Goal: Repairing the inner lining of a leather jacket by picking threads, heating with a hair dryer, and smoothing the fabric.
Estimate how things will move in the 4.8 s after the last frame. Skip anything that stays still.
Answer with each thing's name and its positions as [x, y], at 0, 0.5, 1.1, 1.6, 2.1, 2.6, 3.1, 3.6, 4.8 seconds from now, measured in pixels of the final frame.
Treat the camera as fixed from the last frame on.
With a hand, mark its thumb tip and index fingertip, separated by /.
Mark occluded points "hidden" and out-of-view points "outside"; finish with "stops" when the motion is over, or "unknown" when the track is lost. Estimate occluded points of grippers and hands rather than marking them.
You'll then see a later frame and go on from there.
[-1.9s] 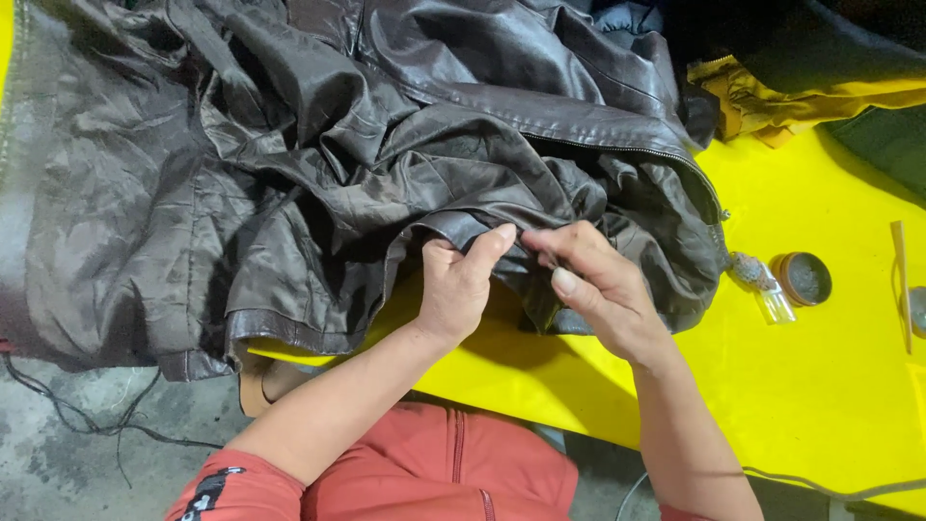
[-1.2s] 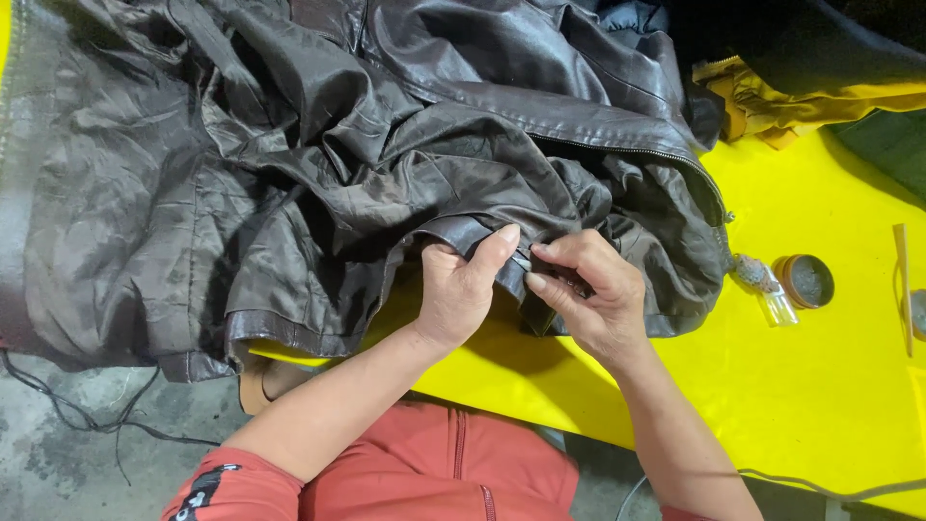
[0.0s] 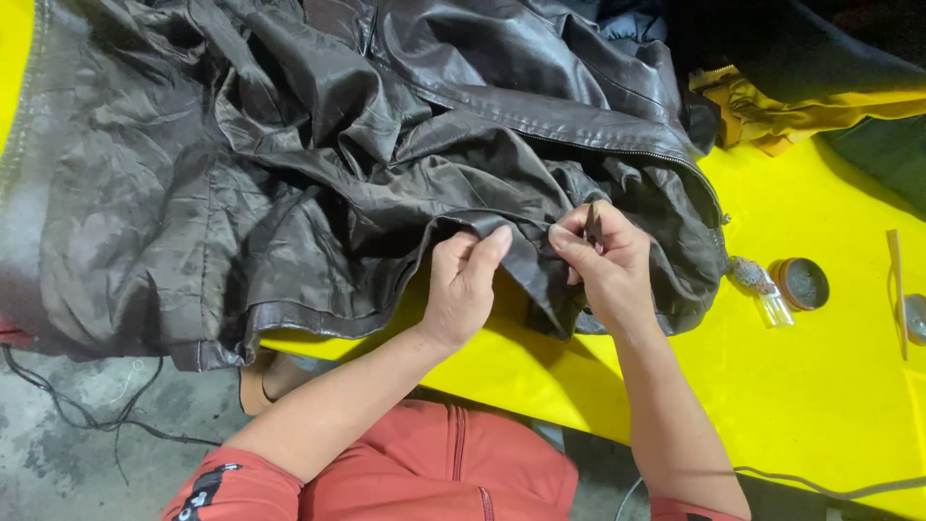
pink thread snips: [593, 233] [586, 233] [543, 264] [546, 261] [558, 256] [582, 235] [567, 245] [601, 236] [569, 216]
left hand: [508, 235]/[518, 260] [534, 231]/[532, 230] [513, 211]/[518, 214] [513, 217]/[521, 214] [509, 215]/[518, 218] [541, 242]/[548, 241] [526, 264]/[524, 244] [389, 110]/[380, 148] [455, 215]/[436, 201]
right hand: [553, 229]/[560, 233] [543, 237]/[551, 231] [536, 270]/[526, 212] [523, 258]/[530, 228] [536, 255]/[536, 230] [547, 233]/[552, 236] [521, 239]/[523, 239] [562, 233]/[567, 203] [547, 225]/[549, 209]

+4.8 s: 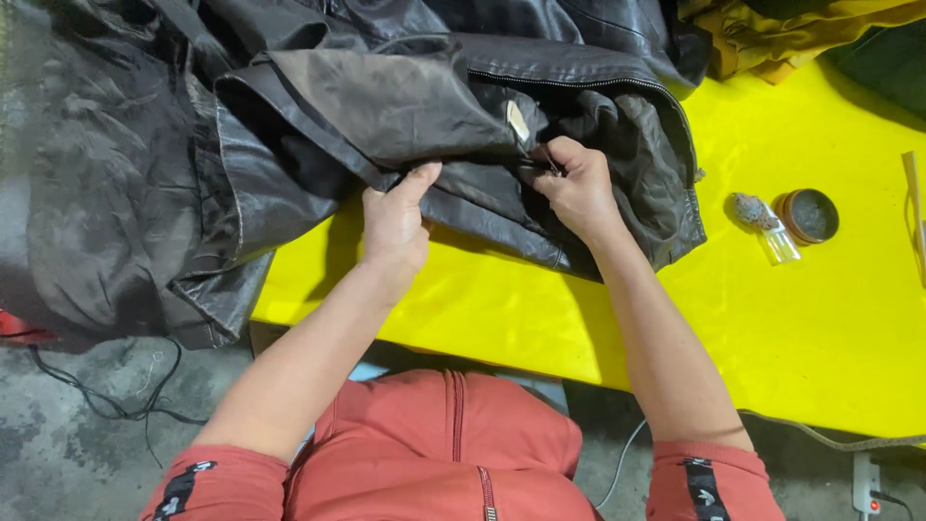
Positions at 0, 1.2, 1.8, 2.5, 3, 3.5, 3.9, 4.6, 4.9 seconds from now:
dark leather jacket: [347, 123] [351, 110] [346, 101] [339, 89] [338, 83] [342, 94] [345, 91] [348, 105] [347, 104]
pink thread snips: [551, 164] [577, 151] [539, 213] [545, 195] [582, 196] [564, 203] [597, 178] [588, 170] [599, 171]
left hand: [427, 170]/[409, 159] [533, 187]/[502, 191] [516, 168]/[506, 160] [500, 163]/[498, 155] [508, 158]/[518, 156] [505, 167]/[524, 176] [484, 154]/[485, 150] [542, 220]/[528, 198] [537, 198]/[522, 167]
right hand: [530, 176]/[530, 158] [565, 141]/[565, 140] [527, 226]/[515, 194] [525, 199]/[527, 176] [530, 215]/[543, 165] [516, 206]/[528, 177] [544, 190]/[562, 131] [545, 180]/[558, 161] [558, 183]/[568, 152]

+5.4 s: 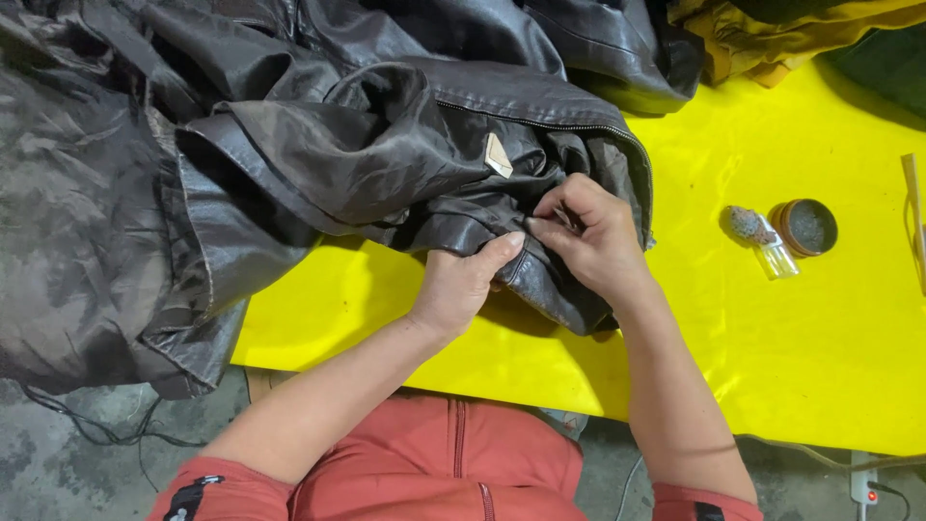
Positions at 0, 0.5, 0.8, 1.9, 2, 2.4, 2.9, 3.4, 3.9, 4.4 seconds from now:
pink thread snips: [569, 220] [538, 260] [540, 253] [573, 227] [583, 214] [609, 177] [603, 177] [708, 173] [693, 224] [693, 224]
left hand: [518, 234]/[504, 207] [499, 209]/[493, 208] [491, 205]/[492, 190] [505, 213]/[508, 205] [501, 218]/[509, 214] [541, 294]/[555, 325] [450, 216]/[456, 171] [408, 185]/[421, 160] [504, 241]/[528, 189] [437, 172]/[441, 131]
right hand: [527, 220]/[532, 208] [526, 275]/[513, 239] [522, 266]/[519, 235] [531, 225]/[539, 191] [514, 233]/[524, 192] [604, 198]/[612, 134] [588, 170]/[587, 143] [699, 183]/[713, 157] [594, 214]/[610, 176] [546, 207]/[566, 165]

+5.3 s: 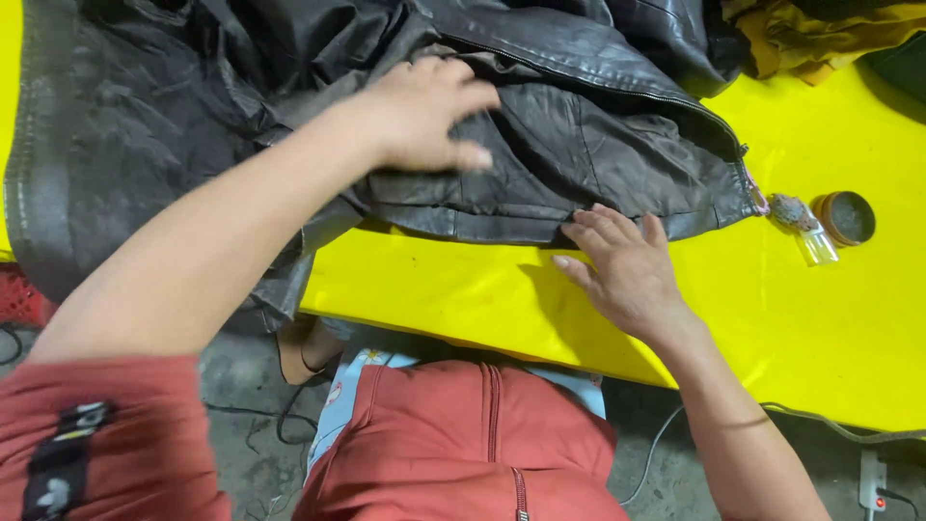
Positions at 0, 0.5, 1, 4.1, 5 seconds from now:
dark leather jacket: [362, 123] [355, 125] [359, 122] [347, 85] [381, 108]
left hand: [490, 162]/[503, 95] [422, 133]/[430, 83] [462, 290]/[464, 227] unknown
right hand: [559, 262]/[566, 228] [508, 250]/[516, 190] [512, 191]/[517, 167] [511, 118]/[509, 91] [635, 216]/[645, 179]

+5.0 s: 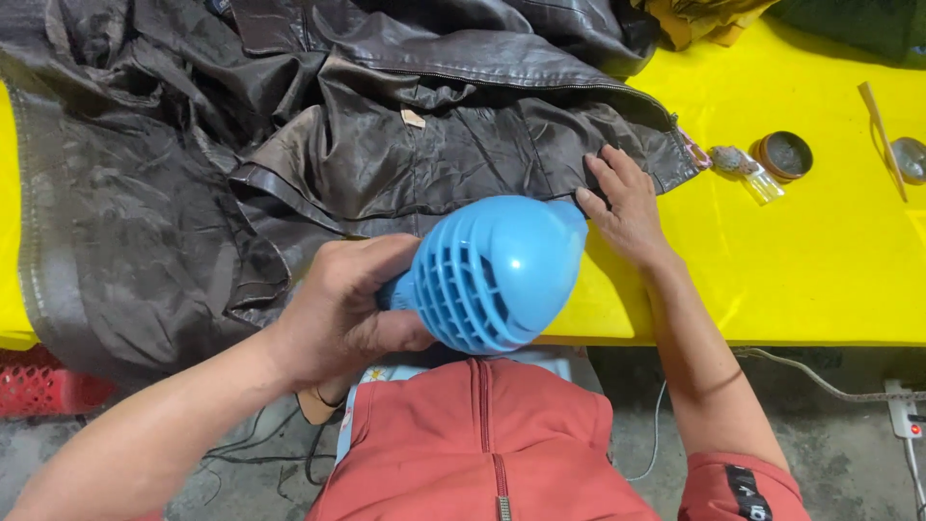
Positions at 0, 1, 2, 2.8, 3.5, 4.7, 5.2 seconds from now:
dark leather jacket: [333, 137] [331, 139] [328, 144] [331, 139] [322, 152] [312, 143] [313, 141]
blue hair dryer: [489, 275] [399, 253] [412, 265] [449, 247] [342, 277] hidden outside
left hand: [437, 326]/[413, 297] [361, 303]/[357, 281] [372, 314]/[343, 305] [421, 294]/[378, 289] [319, 332]/[301, 309] unknown
right hand: [582, 190]/[586, 157] [508, 215]/[492, 185] [415, 253]/[400, 201] [583, 200]/[576, 175] [607, 206]/[631, 159] [483, 230]/[467, 185] [473, 232]/[458, 174]

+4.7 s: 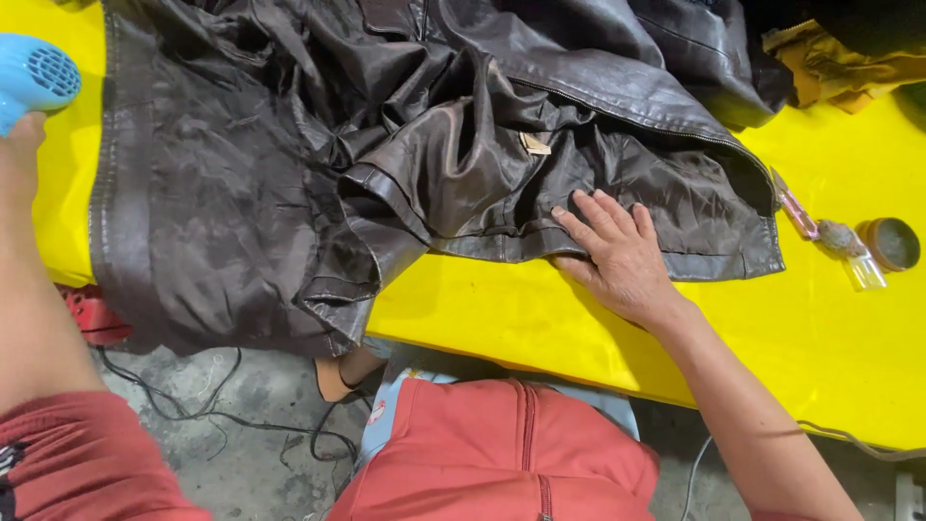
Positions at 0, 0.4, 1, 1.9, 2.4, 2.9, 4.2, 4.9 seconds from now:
small gray cloth wad: [836, 236] [836, 236] [836, 236] [836, 236] [836, 236] [836, 236] [859, 218] [702, 252]
right hand: [562, 262]/[555, 211] [552, 262]/[549, 199] [545, 241]/[538, 193] [603, 226]/[603, 183] [620, 191]/[636, 186] [627, 153]/[659, 167] [848, 218]/[849, 207] [701, 267]/[694, 257]

